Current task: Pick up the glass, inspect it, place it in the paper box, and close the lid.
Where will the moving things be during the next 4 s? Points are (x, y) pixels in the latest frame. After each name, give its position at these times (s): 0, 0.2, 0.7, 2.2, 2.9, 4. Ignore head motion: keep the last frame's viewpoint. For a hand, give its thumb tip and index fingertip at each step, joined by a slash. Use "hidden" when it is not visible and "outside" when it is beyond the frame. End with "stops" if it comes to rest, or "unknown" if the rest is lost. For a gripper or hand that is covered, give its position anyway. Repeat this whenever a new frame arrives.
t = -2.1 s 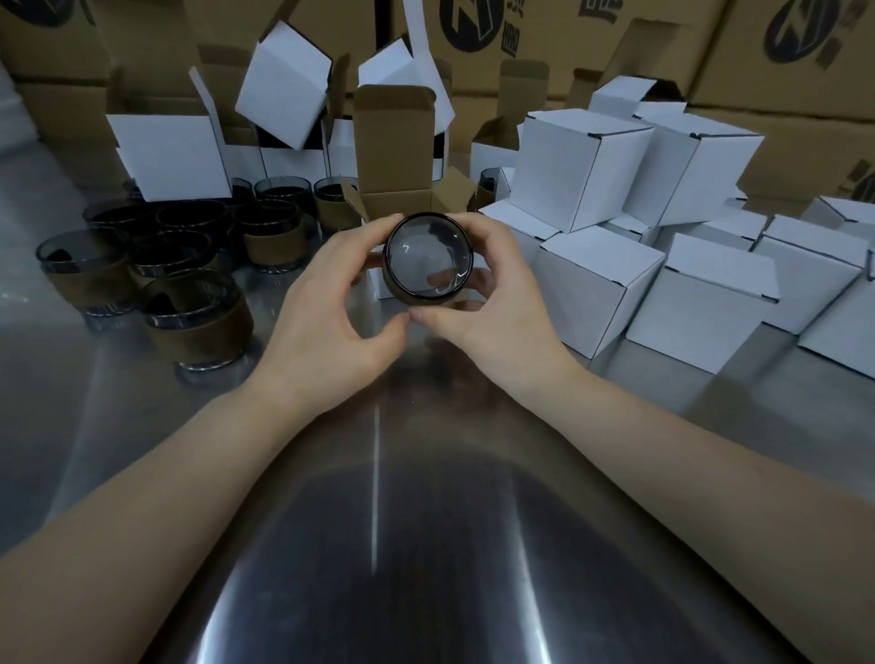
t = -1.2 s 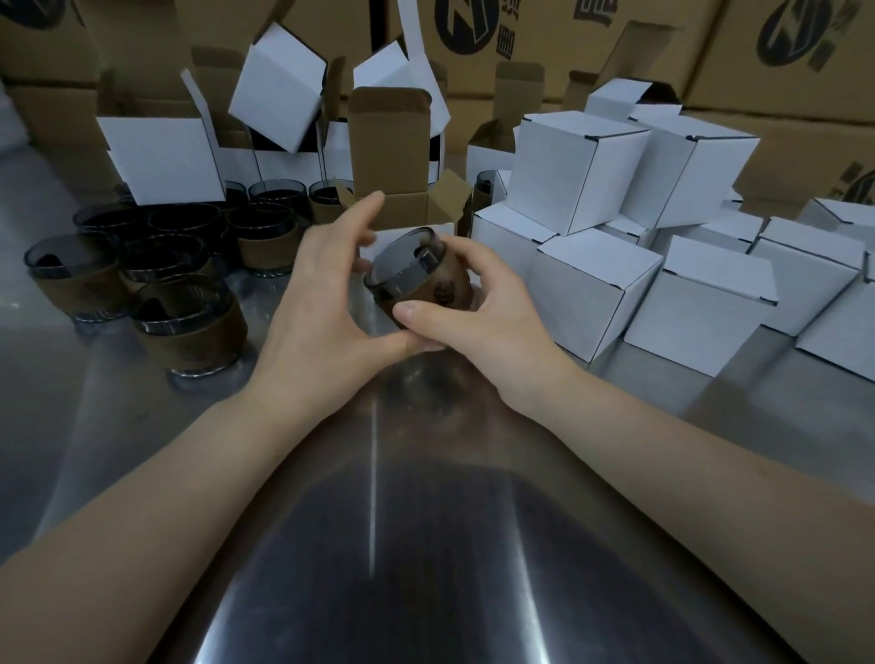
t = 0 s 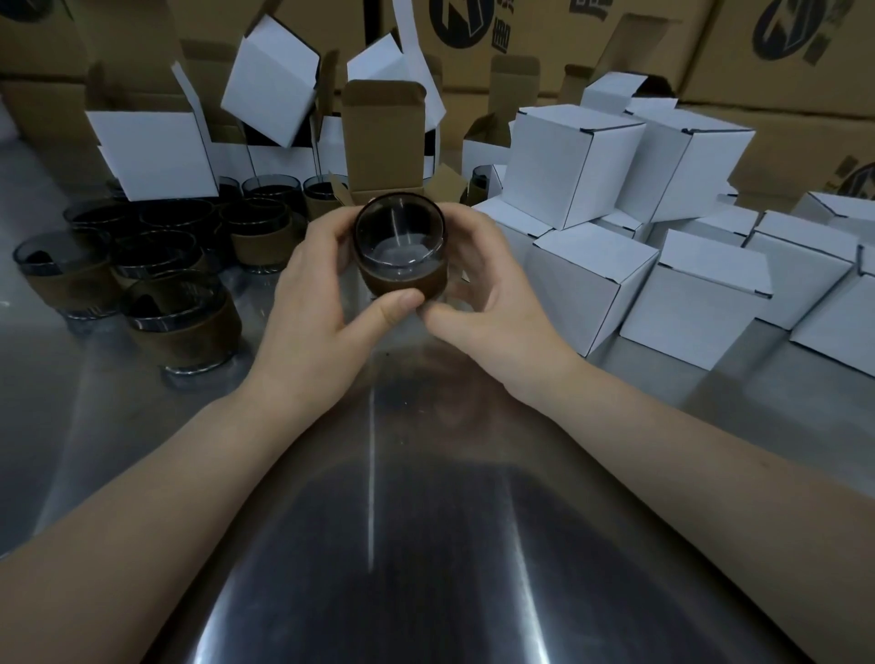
smoked glass with brown sleeve: (401, 248) (403, 250) (422, 258) (421, 256) (396, 232) (383, 279)
left hand: (416, 291)/(371, 210) (421, 299)/(373, 215) (418, 286)/(376, 203) (382, 259)/(381, 233) (403, 265)/(393, 226) (314, 278)/(312, 238)
right hand: (416, 307)/(424, 217) (407, 309)/(424, 218) (415, 285)/(429, 218) (420, 266)/(414, 242) (452, 252)/(434, 230) (374, 312)/(373, 232)

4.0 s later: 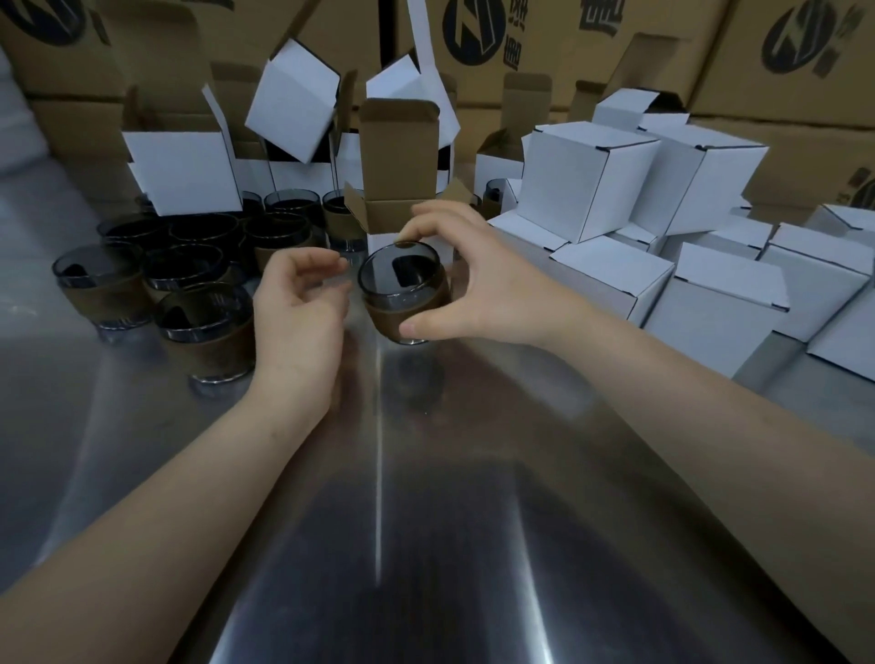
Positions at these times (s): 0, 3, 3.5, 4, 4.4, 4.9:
smoked glass with brown sleeve: (405, 292) (452, 283) (444, 274) hidden hidden hidden
small white paper box: (407, 251) (438, 312) (434, 308) (428, 307) stops
left hand: (337, 290)/(335, 252) (444, 323)/(398, 205) (439, 315)/(410, 234) (409, 273)/(379, 216) (408, 274)/(370, 184) (405, 276)/(378, 194)
right hand: (395, 324)/(395, 246) (431, 283)/(444, 246) (464, 236)/(445, 200) (455, 240)/(496, 136) (469, 179)/(472, 194) (451, 278)/(464, 251)

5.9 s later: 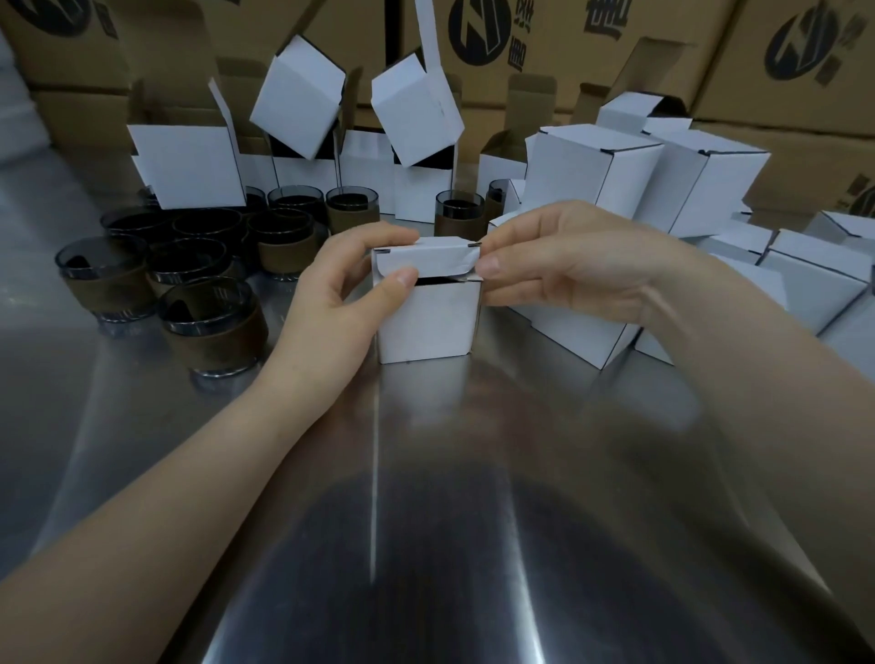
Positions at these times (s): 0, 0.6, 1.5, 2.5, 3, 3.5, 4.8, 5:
small white paper box: (428, 301) (421, 303) (429, 301) (421, 302) (423, 297) (422, 299) (491, 279) (489, 277)
left hand: (409, 274)/(416, 243) (412, 277)/(420, 245) (411, 271)/(428, 254) (408, 283)/(427, 276) (413, 289)/(424, 272) (387, 279)/(405, 252) (387, 300)/(416, 304) (388, 299)/(415, 304)
right hand: (479, 279)/(464, 269) (459, 271)/(473, 274) (462, 276)/(473, 277) (468, 287)/(455, 274) (464, 284)/(456, 279) (417, 310)/(456, 270) (478, 267)/(500, 224) (477, 264)/(478, 221)

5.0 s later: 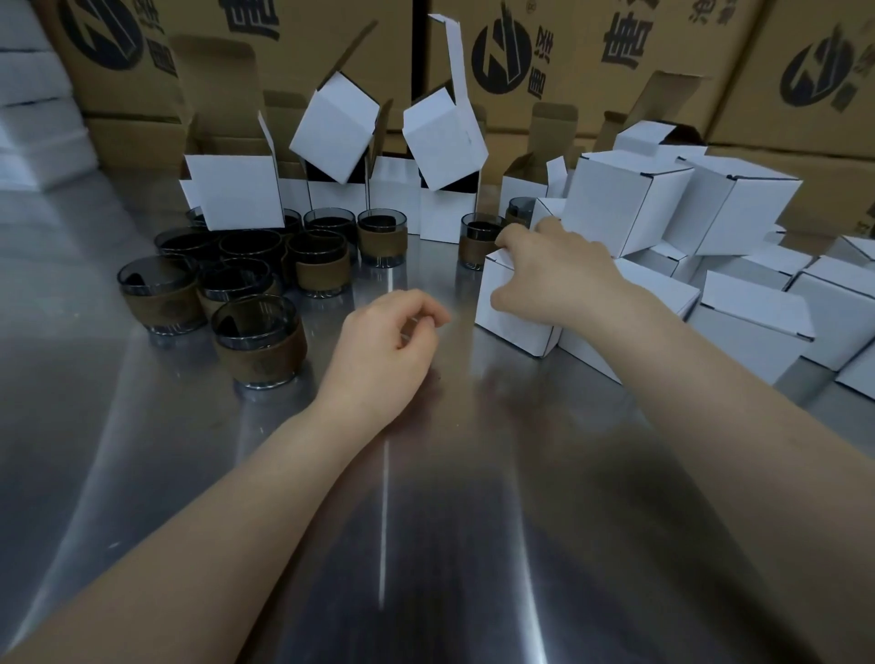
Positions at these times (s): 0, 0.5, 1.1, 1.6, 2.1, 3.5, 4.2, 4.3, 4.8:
small white paper box: (522, 300) (563, 278) stops
smoked glass with brown sleeve: (481, 242) (481, 242) (462, 256) (413, 292) (423, 277) (453, 274) (464, 283) (463, 283) (457, 274)
left hand: (421, 318)/(447, 323) (421, 317)/(447, 320) (416, 313)/(444, 316) (437, 310)/(376, 250) (451, 312)/(409, 252) (447, 291)/(448, 273) (449, 319)/(433, 232) (447, 321)/(431, 235) (448, 320)/(405, 231)
right hand: (504, 285)/(505, 244) (453, 216)/(456, 216) (465, 230)/(448, 219) (435, 285)/(409, 255) (452, 311)/(457, 236) (453, 301)/(465, 252) (438, 320)/(483, 217) (437, 320)/(479, 218) (445, 315)/(485, 213)

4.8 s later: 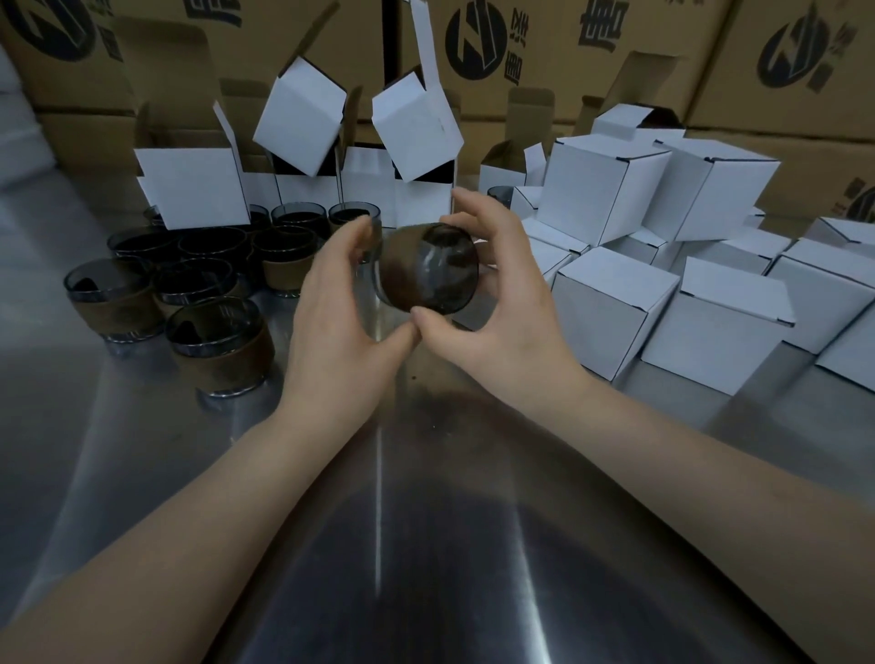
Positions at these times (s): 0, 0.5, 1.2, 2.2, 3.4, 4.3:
smoked glass with brown sleeve: (425, 268) (439, 249) (394, 266) (417, 275) (427, 293) (486, 177)
small white paper box: hidden hidden hidden hidden (205, 184) (380, 287)
left hand: (421, 317)/(371, 225) (411, 293)/(417, 278) (372, 254)/(412, 245) (370, 251)/(424, 254) (213, 190)/(174, 149) (386, 280)/(368, 259)
right hand: (416, 312)/(454, 203) (440, 295)/(448, 215) (443, 272)/(443, 238) (410, 303)/(405, 271) (399, 321)/(424, 274) (462, 206)/(491, 155)

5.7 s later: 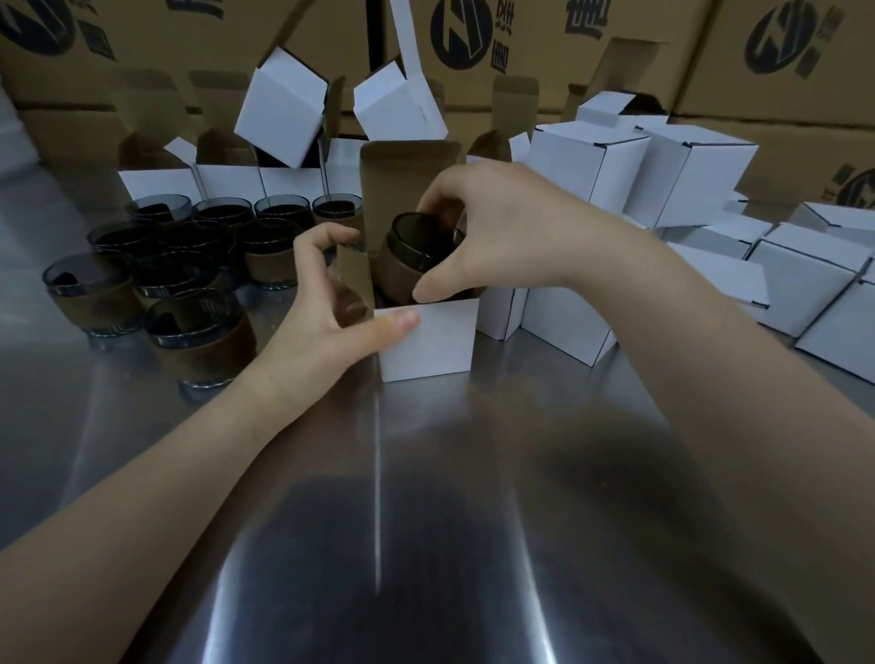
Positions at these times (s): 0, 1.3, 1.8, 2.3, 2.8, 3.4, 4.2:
smoked glass with brown sleeve: (417, 260) (428, 294) hidden hidden hidden hidden hidden
left hand: (410, 315)/(364, 238) (427, 326)/(402, 214) (387, 289)/(356, 220) (380, 282)/(395, 248) (400, 291)/(412, 254) (394, 300)/(419, 276) (398, 301)/(426, 261)
right hand: (405, 287)/(410, 220) (433, 231)/(430, 224) (426, 196)/(453, 166) (448, 270)/(443, 247) (435, 286)/(447, 251) (435, 300)/(447, 268) (418, 290)/(433, 263)

